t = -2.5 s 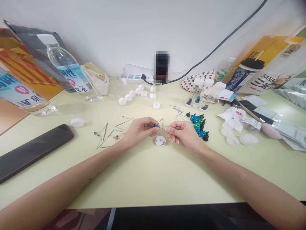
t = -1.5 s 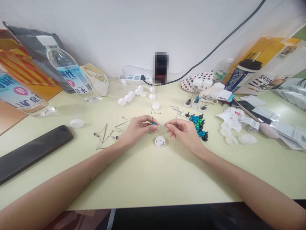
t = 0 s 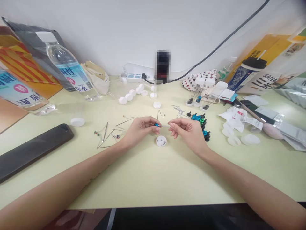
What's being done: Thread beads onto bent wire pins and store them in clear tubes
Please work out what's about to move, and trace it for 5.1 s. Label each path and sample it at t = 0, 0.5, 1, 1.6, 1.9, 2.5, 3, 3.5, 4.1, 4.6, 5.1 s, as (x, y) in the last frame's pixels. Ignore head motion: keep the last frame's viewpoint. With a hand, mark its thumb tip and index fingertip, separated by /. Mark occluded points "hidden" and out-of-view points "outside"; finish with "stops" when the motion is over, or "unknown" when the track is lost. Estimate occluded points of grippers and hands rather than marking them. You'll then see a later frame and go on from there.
right hand: (171, 125)/(169, 126) (170, 126)/(169, 126) (176, 128)/(170, 130) (173, 130)/(168, 131) (169, 131)/(167, 134) (168, 129)/(167, 133) (168, 130)/(167, 131) (170, 128)/(167, 126) (170, 127)/(168, 128) (173, 128)/(169, 131) (168, 130)/(166, 131)

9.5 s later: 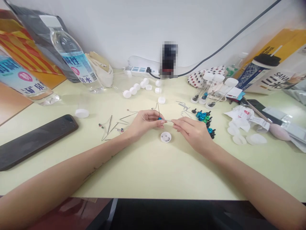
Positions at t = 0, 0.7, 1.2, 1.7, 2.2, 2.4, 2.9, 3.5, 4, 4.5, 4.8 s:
left hand: (167, 123)/(166, 122) (167, 123)/(166, 122) (168, 125)/(167, 123) (168, 125)/(167, 123) (167, 125)/(167, 122) (167, 125)/(168, 119) (165, 126)/(161, 120) (158, 120)/(160, 119) (156, 124)/(156, 114) (119, 103)/(119, 102) (118, 107)/(119, 109)
right hand: (177, 127)/(171, 124) (179, 125)/(171, 125) (173, 124)/(169, 124) (175, 123)/(169, 121) (176, 123)/(170, 121) (176, 121)/(173, 120) (178, 120)/(176, 121) (186, 114)/(183, 114) (204, 102)/(200, 101) (208, 104)/(201, 104) (203, 105)/(198, 108)

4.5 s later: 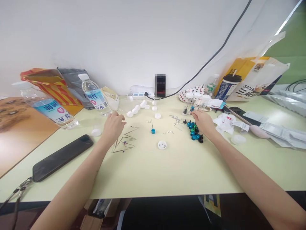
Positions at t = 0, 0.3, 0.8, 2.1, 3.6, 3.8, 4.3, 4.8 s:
blue bead on bent wire pin: (153, 131) (153, 131) (153, 131) (153, 131) (154, 129) (154, 128) (159, 136) (162, 142)
black thumb screw: hidden hidden hidden hidden (191, 114) (176, 125) (169, 134) (167, 141)
left hand: (125, 122)/(125, 121) (124, 125)/(125, 127) (130, 125)/(130, 127) (120, 133)/(118, 133) (156, 130)/(156, 128) (154, 129)/(154, 127) (158, 134)/(159, 133) (160, 140)/(161, 138)
right hand: (194, 115)/(190, 116) (191, 117)/(188, 119) (188, 121)/(186, 123) (192, 118)/(190, 120) (190, 114)/(190, 115) (178, 123)/(177, 125) (171, 136)/(167, 131) (170, 144)/(168, 142)

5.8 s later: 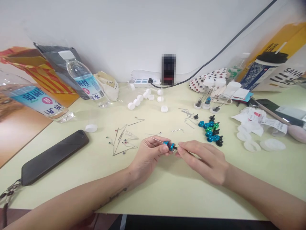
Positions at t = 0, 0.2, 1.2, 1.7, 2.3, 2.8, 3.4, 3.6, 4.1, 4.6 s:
blue bead on bent wire pin: (170, 146) (169, 145) (169, 144) (169, 142) (169, 142) (168, 142) (168, 140) (168, 141) (169, 141) (169, 139)
right hand: (185, 155)/(179, 158) (184, 155)/(179, 157) (186, 153)/(178, 154) (185, 153)/(178, 149) (182, 151)/(179, 149) (179, 153)/(178, 148) (178, 149)/(179, 143) (178, 149)/(179, 142) (180, 142)/(178, 142) (180, 142)/(178, 144)

